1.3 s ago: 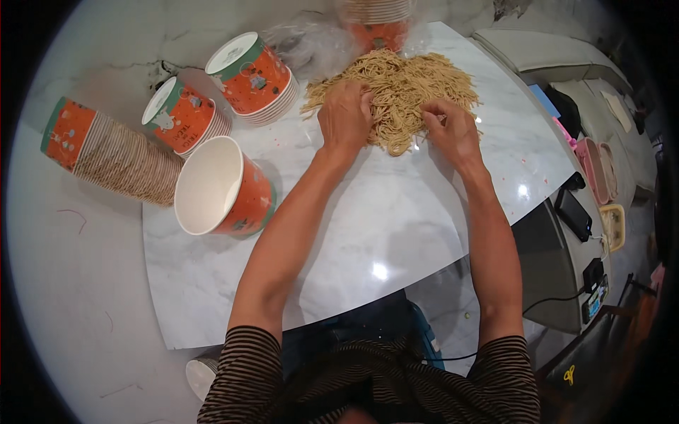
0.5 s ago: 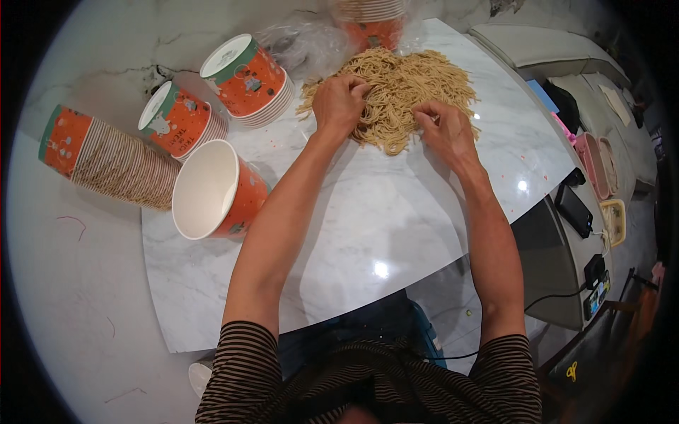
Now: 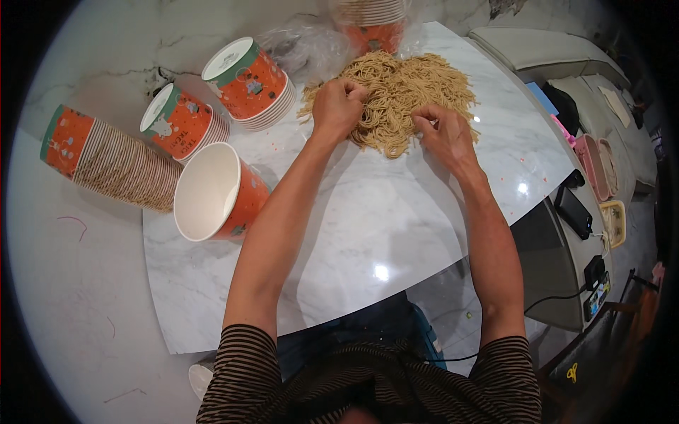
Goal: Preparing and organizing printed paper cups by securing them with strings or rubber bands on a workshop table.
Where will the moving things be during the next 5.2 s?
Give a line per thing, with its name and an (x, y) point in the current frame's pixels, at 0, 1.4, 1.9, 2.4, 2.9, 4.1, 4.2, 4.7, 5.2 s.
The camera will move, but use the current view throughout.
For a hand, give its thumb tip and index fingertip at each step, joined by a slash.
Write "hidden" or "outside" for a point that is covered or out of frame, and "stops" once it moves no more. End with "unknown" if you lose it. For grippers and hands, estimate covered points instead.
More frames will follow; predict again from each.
piece of tan twine: hidden (382, 167) (380, 163) (381, 161) (376, 156) (319, 280) (318, 282) (312, 222) (303, 243)
left hand: (363, 92)/(359, 94) (371, 127)/(357, 129) (360, 139)/(354, 132) (370, 135)/(352, 129) (362, 125)/(361, 128) (310, 270)/(321, 273) (301, 267)/(311, 269) (262, 278)/(270, 282) (276, 274)/(281, 279)
right hand: (420, 119)/(415, 119) (416, 112)/(413, 102) (402, 118)/(405, 89) (404, 121)/(405, 90) (401, 121)/(406, 91) (326, 265)/(316, 255) (319, 263)/(323, 267) (350, 183)/(365, 196) (334, 240)/(313, 198)

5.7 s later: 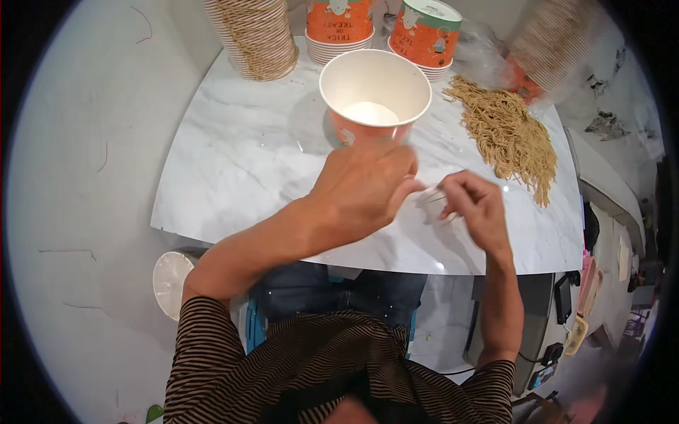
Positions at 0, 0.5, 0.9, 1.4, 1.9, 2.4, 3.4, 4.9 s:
orange printed paper cup: (375, 99) (376, 100) (365, 106) (377, 107) (381, 106) (386, 109) (385, 121) (393, 134)
piece of tan twine: (436, 195) (468, 191) (456, 192) (455, 219) (452, 220) (452, 221) (450, 220) (438, 141)
left hand: (412, 184)/(404, 169) (379, 133)/(382, 119) (400, 140)/(396, 122) (402, 142)/(396, 134) (401, 146)/(400, 132) (405, 149)/(411, 121) (421, 139)/(419, 138) (442, 148)/(441, 137)
right hand: (445, 186)/(439, 192) (495, 127)/(486, 133) (446, 130)/(439, 132) (434, 148)/(434, 149) (432, 150)/(432, 154) (434, 150)/(433, 154) (434, 149)/(433, 149) (431, 150)/(425, 142)

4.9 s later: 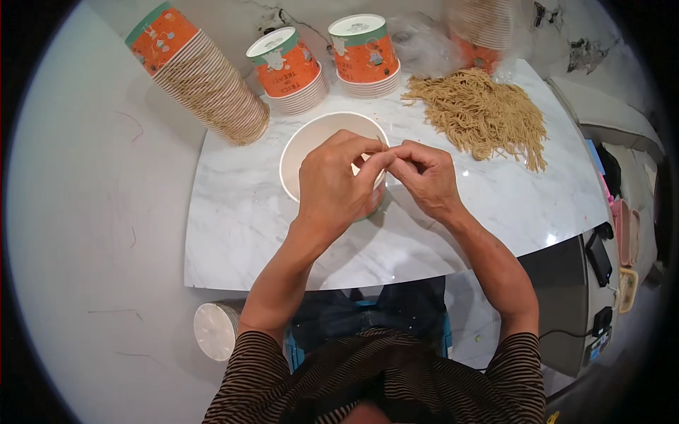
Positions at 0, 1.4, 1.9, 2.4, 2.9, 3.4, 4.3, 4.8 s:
orange printed paper cup: (335, 165) (304, 170) (305, 174) (315, 177) stops
piece of tan twine: (386, 154) (378, 159) (379, 163) (373, 173) (381, 184) (375, 178) (370, 173) (370, 172)
left hand: (386, 160)/(383, 150) (364, 161)/(360, 165) (365, 156)/(363, 161) (367, 179)/(366, 159) (364, 181)/(366, 164) (360, 168)/(361, 166) (359, 169)/(357, 166) (357, 173)/(359, 163)
right hand: (386, 164)/(380, 158) (403, 151)/(387, 157) (385, 168)/(387, 166) (376, 182)/(377, 183) (377, 176)/(375, 185) (374, 167)/(369, 167) (372, 176)/(373, 176) (373, 174)/(375, 176)

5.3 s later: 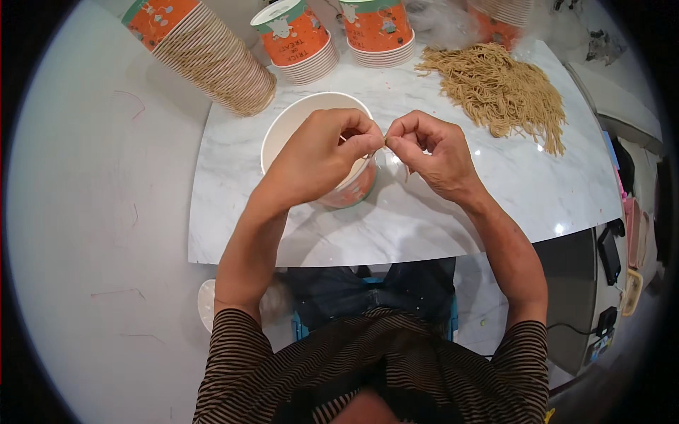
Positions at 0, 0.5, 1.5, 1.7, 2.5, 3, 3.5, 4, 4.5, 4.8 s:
piece of tan twine: (386, 146) (394, 142) (394, 137) (395, 137) (407, 133) (413, 127) (421, 137) (435, 131) (443, 167) (419, 181)
left hand: (376, 135)/(368, 141) (388, 137)/(381, 145) (391, 134)/(386, 140) (386, 132)/(383, 135) (377, 143)/(378, 133) (376, 148)/(380, 137) (390, 156)/(382, 154) (357, 173)/(359, 167) (372, 181)/(373, 177) (355, 170)/(356, 146)
right hand: (387, 143)/(387, 142) (399, 144)/(396, 135) (403, 139)/(398, 130) (405, 136)/(403, 129) (415, 130)/(415, 130) (418, 120)/(417, 123) (426, 121)/(413, 113) (445, 111)/(432, 101) (465, 166)/(466, 163) (441, 191)/(441, 190)

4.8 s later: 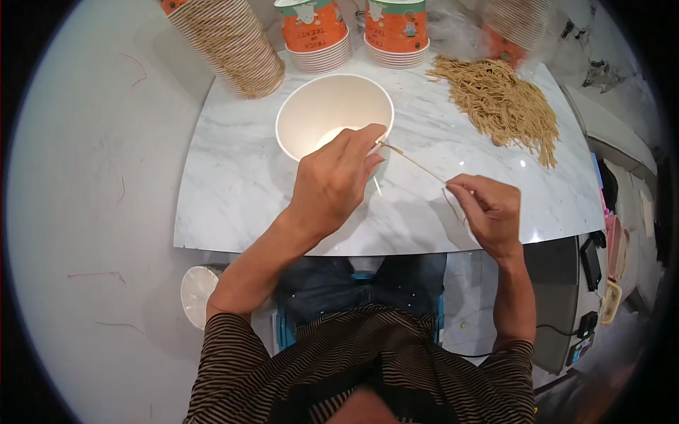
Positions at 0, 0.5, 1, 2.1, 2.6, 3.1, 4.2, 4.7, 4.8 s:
orange printed paper cup: (335, 127) (337, 124) (320, 125) (316, 128) (318, 121) (347, 125) (332, 128) stops
piece of tan twine: (433, 175) (391, 177) (405, 185) (396, 162) (379, 68) (418, 42) (401, 99) (411, 108) (409, 116)
left hand: (375, 158)/(383, 133) (371, 153)/(379, 129) (287, 161)/(305, 141) (318, 396)/(356, 391) (363, 152)/(366, 123) (285, 163)/(299, 163) (395, 124)/(387, 91) (399, 110)/(396, 113) (400, 112)/(396, 115)
right hand: (453, 186)/(453, 185) (400, 201)/(402, 200) (445, 206)/(443, 210) (448, 134)/(431, 127) (416, 74)/(398, 38) (453, 26)/(434, 26) (411, 115)/(402, 114) (407, 124)/(401, 100) (406, 123)/(399, 105)

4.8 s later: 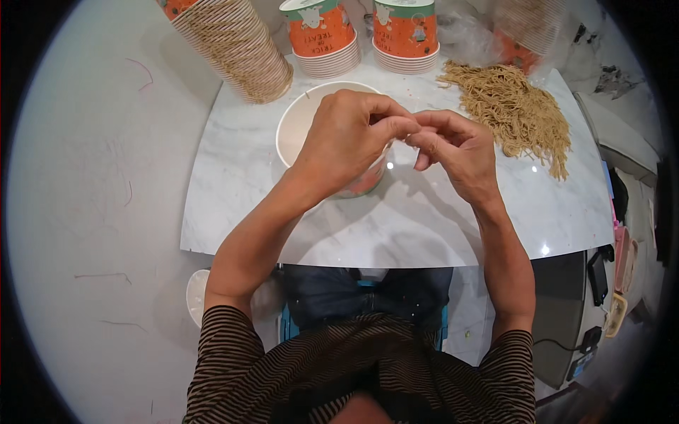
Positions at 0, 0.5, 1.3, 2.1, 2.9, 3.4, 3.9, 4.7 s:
piece of tan twine: (417, 128) (410, 134) (393, 149) (392, 153) (397, 159) (390, 158) (390, 157) (377, 170)
left hand: (407, 125)/(404, 128) (364, 137)/(362, 132) (355, 169)/(355, 138) (364, 172)/(361, 139) (350, 141)/(380, 127) (359, 152)/(387, 138) (374, 158)/(385, 151) (360, 167)/(366, 166)
right hand: (413, 136)/(406, 117) (417, 139)/(416, 140) (400, 169)/(398, 169) (394, 173)/(392, 167) (399, 164)/(397, 158) (400, 167)/(399, 164) (402, 163)/(400, 160) (384, 177)/(382, 172)

